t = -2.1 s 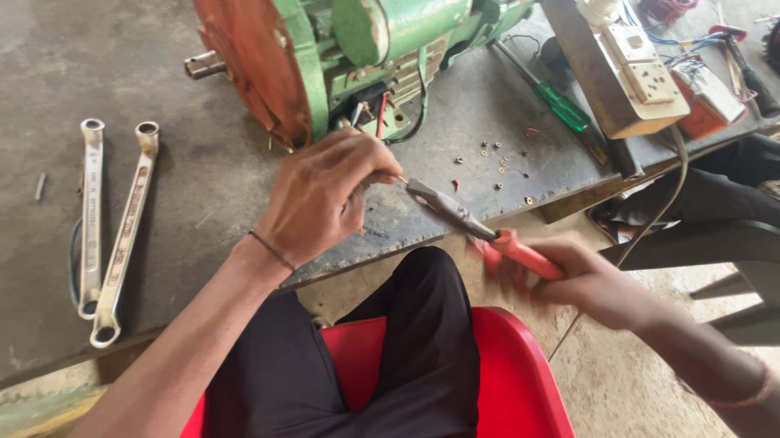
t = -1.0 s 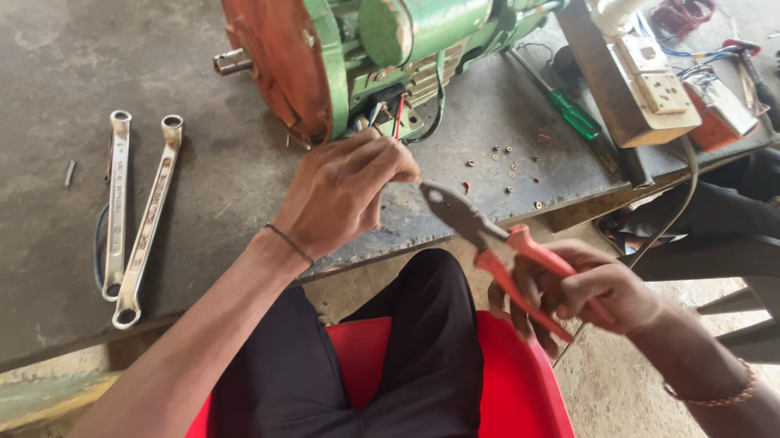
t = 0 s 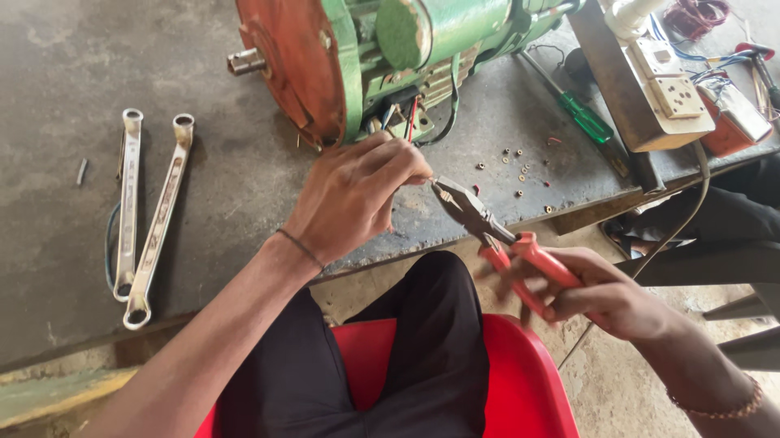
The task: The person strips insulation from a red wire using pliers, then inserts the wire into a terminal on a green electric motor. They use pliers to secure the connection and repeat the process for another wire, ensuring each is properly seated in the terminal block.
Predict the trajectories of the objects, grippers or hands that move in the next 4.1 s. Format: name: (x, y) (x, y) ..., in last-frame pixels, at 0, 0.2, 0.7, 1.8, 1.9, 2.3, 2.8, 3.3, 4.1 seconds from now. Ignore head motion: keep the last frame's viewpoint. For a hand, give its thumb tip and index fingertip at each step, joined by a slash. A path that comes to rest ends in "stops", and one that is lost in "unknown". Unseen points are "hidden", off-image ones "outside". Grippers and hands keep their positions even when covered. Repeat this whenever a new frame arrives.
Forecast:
red-handled pliers: (502, 241) (534, 224) (518, 214) (516, 235) (523, 249) (526, 224) (521, 208) (537, 239) (513, 201)
left hand: (406, 170)/(416, 176) (410, 165)/(418, 169) (417, 175)/(421, 173) (420, 174)/(422, 173) (419, 166)/(423, 169) (419, 186)/(431, 179) (413, 183)/(430, 176) (422, 178)/(432, 181) (426, 181)/(424, 174)
right hand: (561, 315)/(501, 264) (557, 272)/(536, 232) (568, 245)/(537, 204) (551, 287)/(532, 263) (556, 307)/(529, 263) (563, 255)/(544, 220) (567, 222)/(542, 196) (585, 311)/(537, 270) (564, 221)/(537, 196)

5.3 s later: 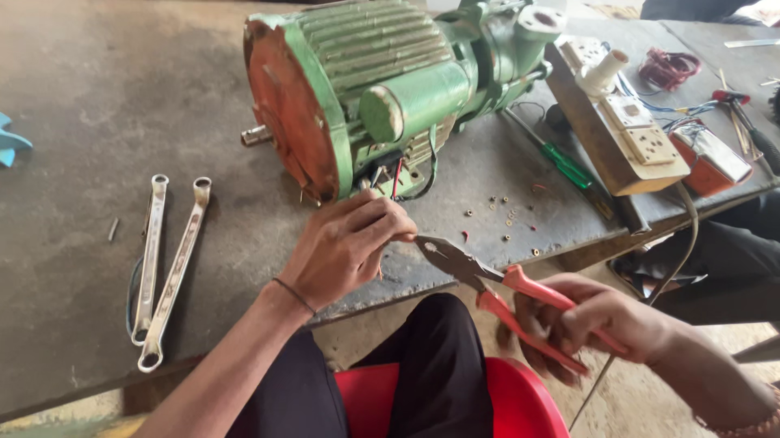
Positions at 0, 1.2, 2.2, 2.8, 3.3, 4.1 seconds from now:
red-handled pliers: (497, 285) (505, 258) (508, 201) (525, 208) stops
red wire: (397, 179) (398, 180) (402, 189) (412, 175) (413, 167) (405, 168)
left hand: (392, 235)/(404, 232) (387, 231)/(408, 226) (409, 225)/(396, 203) (415, 201)/(414, 191) (424, 205)/(423, 196) (394, 212)/(411, 201)
right hand: (540, 328)/(498, 289) (549, 301)/(515, 253) (496, 206)/(502, 182) (424, 188)/(417, 180) (429, 181)/(435, 163) (423, 214)/(432, 212)

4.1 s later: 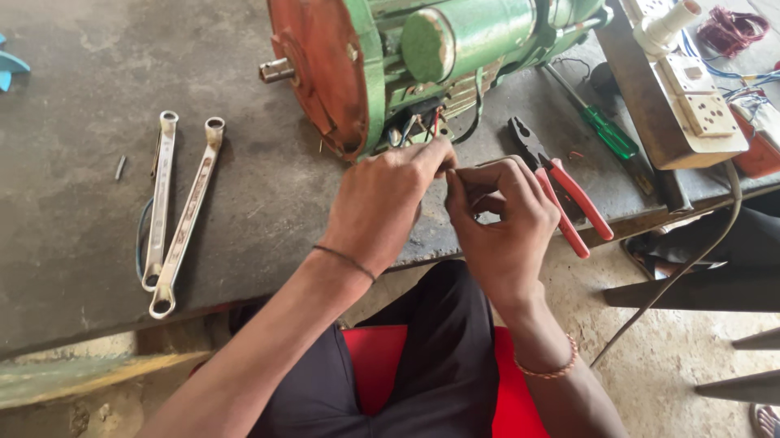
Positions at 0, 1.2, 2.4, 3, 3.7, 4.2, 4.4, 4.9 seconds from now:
left hand: (418, 174)/(439, 164) (444, 159)/(441, 141) (429, 155)/(416, 154) (431, 141)/(353, 65) (425, 139)/(351, 83) (427, 138)/(353, 82) (423, 137)/(353, 83) (421, 142)/(352, 84)
right hand: (452, 178)/(462, 177) (443, 128)/(448, 121) (439, 134)/(445, 125) (446, 129)/(452, 107) (448, 136)/(452, 121) (441, 128)/(449, 110) stops

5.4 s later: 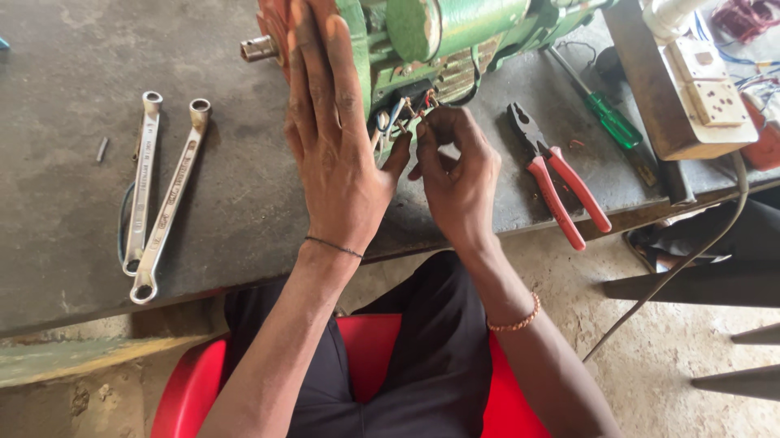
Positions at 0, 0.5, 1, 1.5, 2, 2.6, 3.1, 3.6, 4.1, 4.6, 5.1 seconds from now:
red-handled pliers: (551, 169) (551, 169) (551, 169) (551, 169) (551, 169) (548, 166) (569, 147) (505, 193) (487, 183) (469, 198) (519, 203)
left hand: (410, 129)/(336, 68) (426, 127)/(336, 53) (415, 135)/(333, 61) (417, 128)/(332, 55) (418, 141)/(330, 45) (408, 153)/(300, 52) (406, 149)/(301, 56) (398, 143)/(313, 64) (406, 132)/(313, 50) (406, 130)/(310, 56) (417, 127)/(307, 42)
right hand: (424, 130)/(424, 121) (435, 138)/(423, 133) (420, 137)/(434, 108) (431, 115)/(426, 127) (436, 107)/(432, 121) (535, 204)/(562, 163) (578, 169)/(571, 158) (510, 232)/(512, 184) (503, 231)/(495, 180) (490, 268)/(454, 223) (510, 261)/(514, 205)

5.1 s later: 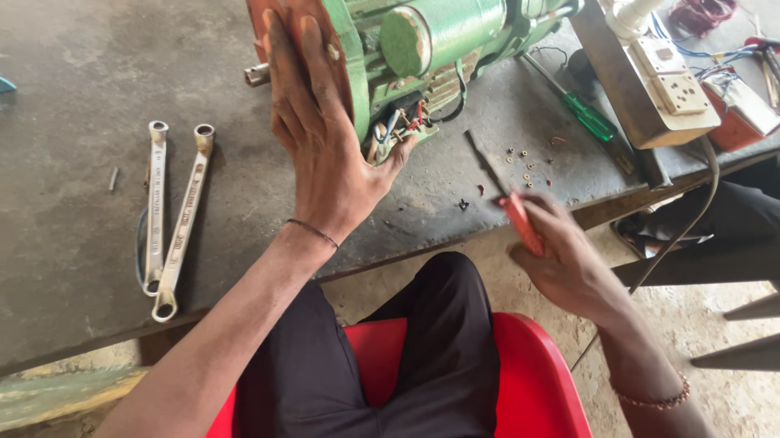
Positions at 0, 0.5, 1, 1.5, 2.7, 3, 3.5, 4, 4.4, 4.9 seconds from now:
red-handled pliers: (509, 198) (519, 175) (519, 175) (519, 175) (519, 175) (515, 169) (498, 170) stops
small brass washer: hidden hidden hidden hidden hidden hidden hidden hidden (540, 156) (417, 129)
left hand: (410, 135)/(308, 63) (393, 151)/(354, 72) (392, 158)/(356, 79) (387, 155)/(340, 69) (359, 163)/(310, 78) (372, 159)/(308, 67) (387, 154)/(327, 61) (381, 153)/(342, 71) (392, 149)/(353, 56) (401, 142)/(359, 50)
right hand: (507, 253)/(505, 201) (460, 148)/(466, 120) (429, 123)/(442, 122) (430, 112)/(447, 119) (573, 183)/(577, 168) (542, 189)/(550, 177) (488, 207)/(508, 183) (533, 175)/(535, 166) (543, 155)/(545, 147) (421, 140)/(424, 128)

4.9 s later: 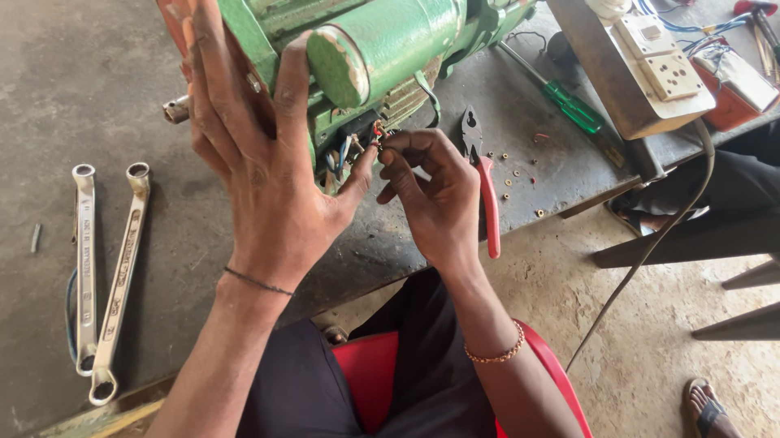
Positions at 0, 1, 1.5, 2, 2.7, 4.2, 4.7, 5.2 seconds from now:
left hand: (364, 160)/(295, 66) (357, 172)/(293, 77) (367, 178)/(287, 85) (350, 174)/(281, 95) (339, 179)/(274, 103) (367, 154)/(303, 60) (371, 144)/(315, 51) (371, 144)/(318, 54)
right hand: (384, 159)/(387, 143) (382, 163)/(384, 144) (387, 161)/(383, 151) (390, 160)/(381, 148) (378, 150)/(369, 151) (382, 167)/(390, 148) (385, 166)/(393, 150) (389, 152)/(387, 158)

